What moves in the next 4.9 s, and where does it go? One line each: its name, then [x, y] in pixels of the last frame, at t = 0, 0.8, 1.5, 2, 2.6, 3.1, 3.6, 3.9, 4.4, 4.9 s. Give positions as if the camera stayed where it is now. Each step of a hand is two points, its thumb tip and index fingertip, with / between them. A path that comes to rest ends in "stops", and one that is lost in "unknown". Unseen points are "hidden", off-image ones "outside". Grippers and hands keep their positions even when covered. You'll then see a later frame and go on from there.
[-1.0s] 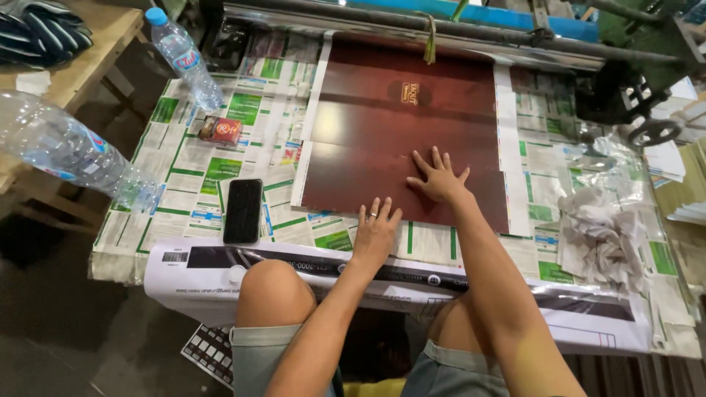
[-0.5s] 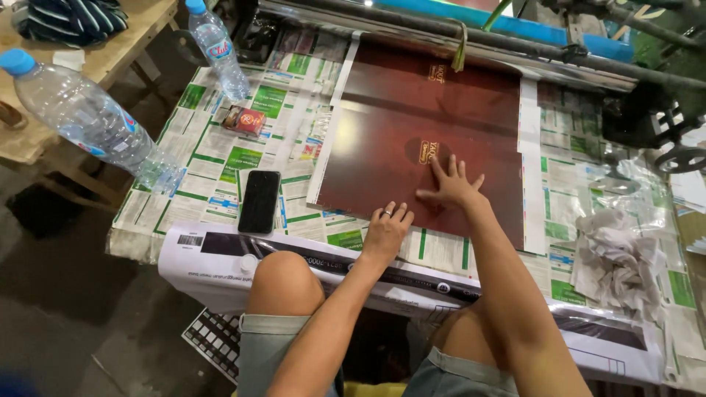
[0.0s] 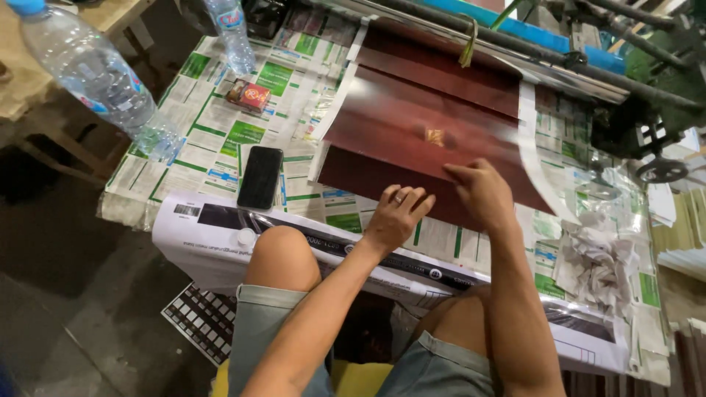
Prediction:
dark red printed sheet with gold logo: [435, 137] [441, 109] [443, 89] [450, 68] [458, 59] [458, 59] hidden hidden hidden hidden
dark red printed sheet with gold logo: hidden [418, 183] [418, 183] [418, 183] [440, 137] [438, 124] [437, 107] [438, 97] [442, 82] [449, 69]
dark red printed sheet with gold logo: hidden hidden hidden hidden [416, 185] [416, 185] [416, 185] [416, 185] [416, 185] [432, 145]
left hand: [420, 212]/[432, 196] [402, 219]/[410, 203] [399, 212]/[409, 196] [396, 211]/[406, 196] [413, 214]/[427, 196] [409, 227]/[413, 201] [410, 229]/[413, 201] [410, 227]/[414, 201] [403, 218]/[411, 198] [398, 203]/[409, 191]
right hand: [452, 190]/[441, 168] [422, 206]/[431, 172] [424, 181]/[435, 151] [423, 171]/[439, 144] [458, 186]/[451, 171] [432, 218]/[433, 190] [425, 203]/[434, 170] [429, 192]/[437, 161] [430, 168]/[441, 144] [435, 236]/[430, 188]

